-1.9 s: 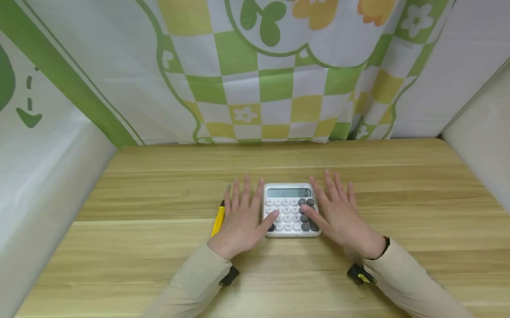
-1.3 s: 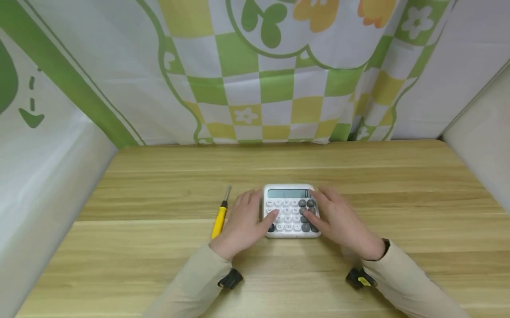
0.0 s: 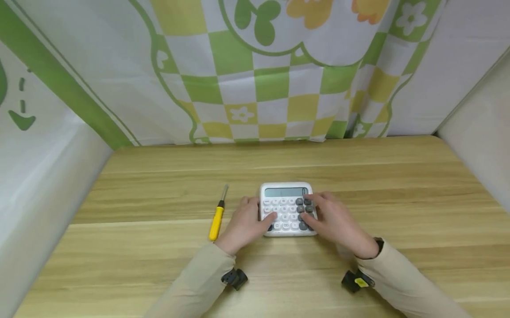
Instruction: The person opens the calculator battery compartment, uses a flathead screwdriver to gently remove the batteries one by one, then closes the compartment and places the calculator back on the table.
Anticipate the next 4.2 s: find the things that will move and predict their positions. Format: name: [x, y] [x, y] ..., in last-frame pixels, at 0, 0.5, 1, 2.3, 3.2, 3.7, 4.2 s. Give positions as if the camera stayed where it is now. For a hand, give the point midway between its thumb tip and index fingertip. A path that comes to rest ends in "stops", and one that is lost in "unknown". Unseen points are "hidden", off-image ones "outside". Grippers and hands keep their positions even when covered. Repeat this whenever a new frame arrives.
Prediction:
left hand: [262, 207] [262, 207] [261, 205] [257, 192] [263, 194] [273, 200] [280, 197]
right hand: [296, 205] [294, 205] [293, 205] [287, 203] [284, 198] [281, 196] [282, 194]

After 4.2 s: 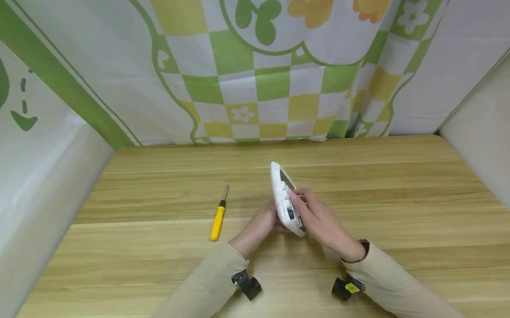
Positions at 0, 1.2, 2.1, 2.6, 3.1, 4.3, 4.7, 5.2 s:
left hand: [281, 197] [277, 199] [272, 199] [268, 200] [266, 201] [264, 207] stops
right hand: [283, 194] [290, 194] [297, 187] [300, 187] [303, 188] [306, 196] [306, 197] [303, 201]

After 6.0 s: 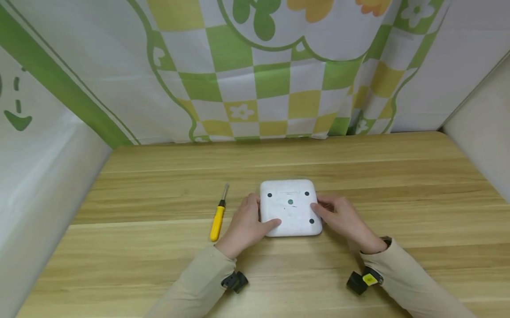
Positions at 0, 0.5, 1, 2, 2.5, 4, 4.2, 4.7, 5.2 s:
right hand: [304, 201] [304, 201] [304, 197] [281, 190] stops

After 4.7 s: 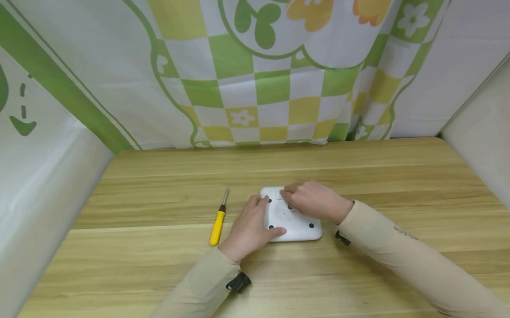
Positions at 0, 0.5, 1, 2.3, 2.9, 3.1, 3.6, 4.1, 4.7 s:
small white battery cover: [280, 193] [280, 193] [282, 189] [304, 184] [323, 187] [327, 189] [328, 191] stops
right hand: [278, 196] [278, 196] [278, 189] [301, 184] [319, 187] [324, 188] [326, 194] [326, 197] [317, 196]

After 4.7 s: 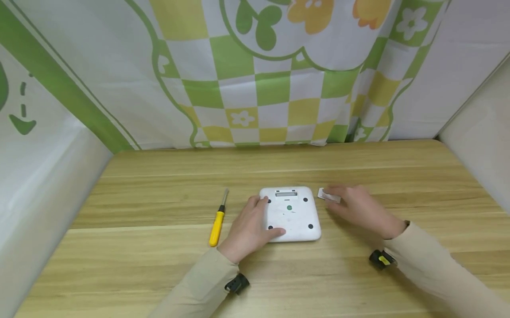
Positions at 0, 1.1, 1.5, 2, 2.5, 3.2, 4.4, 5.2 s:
yellow-handled screwdriver: [219, 217] [219, 217] [219, 217] [219, 217] [219, 217] [222, 214] [225, 211] [237, 201]
right hand: [316, 197] [293, 211] stops

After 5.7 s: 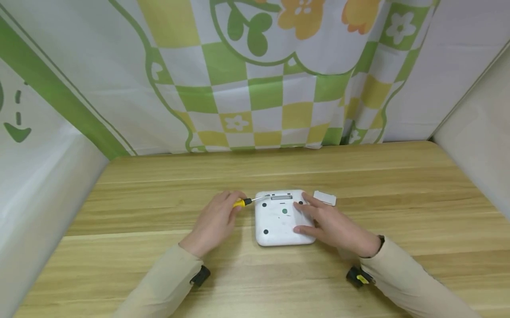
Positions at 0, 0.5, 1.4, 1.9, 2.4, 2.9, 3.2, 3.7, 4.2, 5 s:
yellow-handled screwdriver: [241, 203] [248, 198] [259, 191] [243, 194] [249, 191] [243, 195] [243, 200] [253, 198] [260, 199] [256, 197]
left hand: [236, 203] [240, 199] [246, 191] [239, 195] [244, 190] [237, 195] [238, 200] [246, 199] [254, 199] [251, 196]

